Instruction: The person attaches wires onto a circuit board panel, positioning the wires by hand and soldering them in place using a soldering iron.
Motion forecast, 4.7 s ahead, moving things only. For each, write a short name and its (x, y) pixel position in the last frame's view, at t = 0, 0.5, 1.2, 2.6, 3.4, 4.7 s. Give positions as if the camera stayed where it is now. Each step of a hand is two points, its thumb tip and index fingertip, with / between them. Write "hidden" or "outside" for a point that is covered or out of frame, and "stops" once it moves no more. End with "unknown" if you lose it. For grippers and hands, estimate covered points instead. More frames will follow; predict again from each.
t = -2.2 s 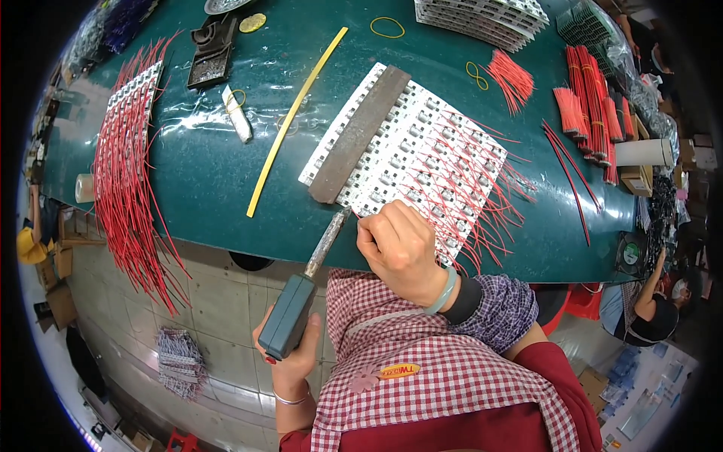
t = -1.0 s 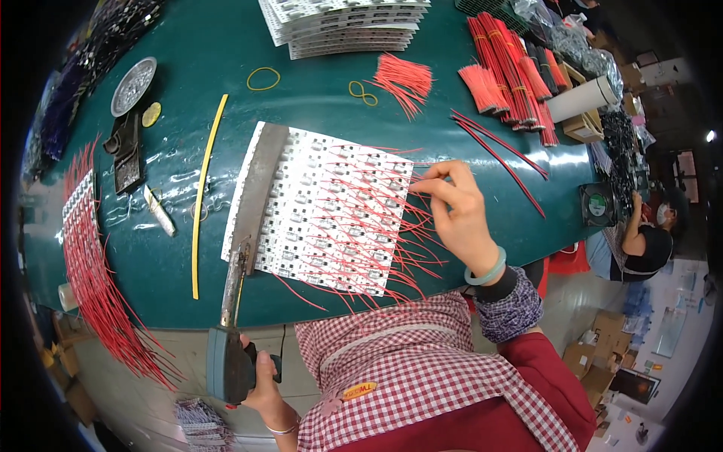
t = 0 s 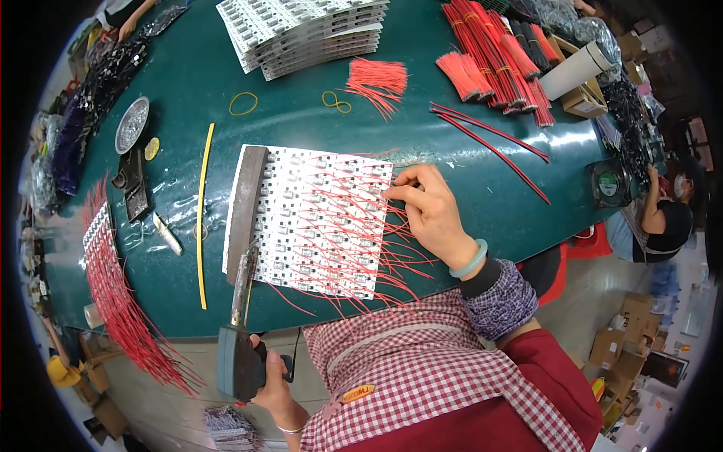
gun-shaped soldering iron: (238, 337) (245, 340) (240, 336) (222, 328) (223, 324) (230, 337)
left hand: (270, 351)/(245, 336) (277, 355)/(248, 341) (273, 349)/(242, 338) (257, 340)/(224, 327) (256, 336)/(220, 323) (266, 349)/(233, 335)
right hand: (405, 197)/(394, 197) (403, 179)/(378, 170) (344, 175)/(331, 171) (369, 94)/(358, 80) (380, 95)/(367, 85) (323, 253)/(285, 241)

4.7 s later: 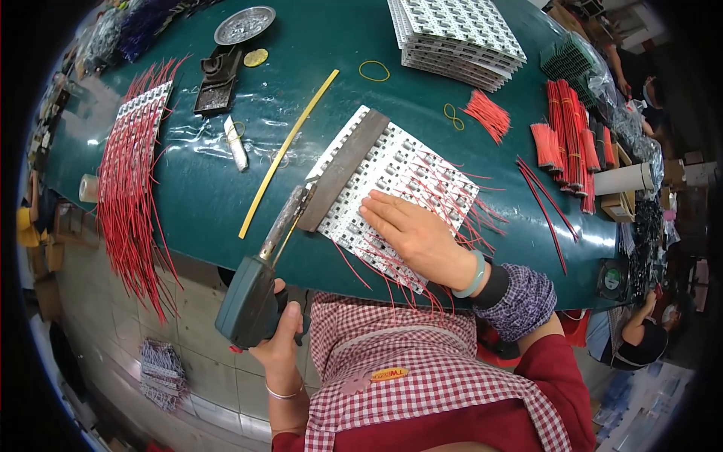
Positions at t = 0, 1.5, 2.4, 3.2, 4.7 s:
gun-shaped soldering iron: (256, 278) (255, 263) (256, 267) (262, 253) (313, 206)
small bunch of short red wires: hidden hidden (465, 119) (478, 127) (513, 107)
left hand: (292, 304)/(262, 277) (288, 292)/(257, 266) (289, 295)/(254, 266) (298, 286)/(268, 253) (335, 241)/(307, 206)
right hand: (390, 235)/(364, 209) (484, 125)/(481, 117) (468, 137)/(470, 133) (485, 135)/(479, 126) (514, 116)/(510, 104)

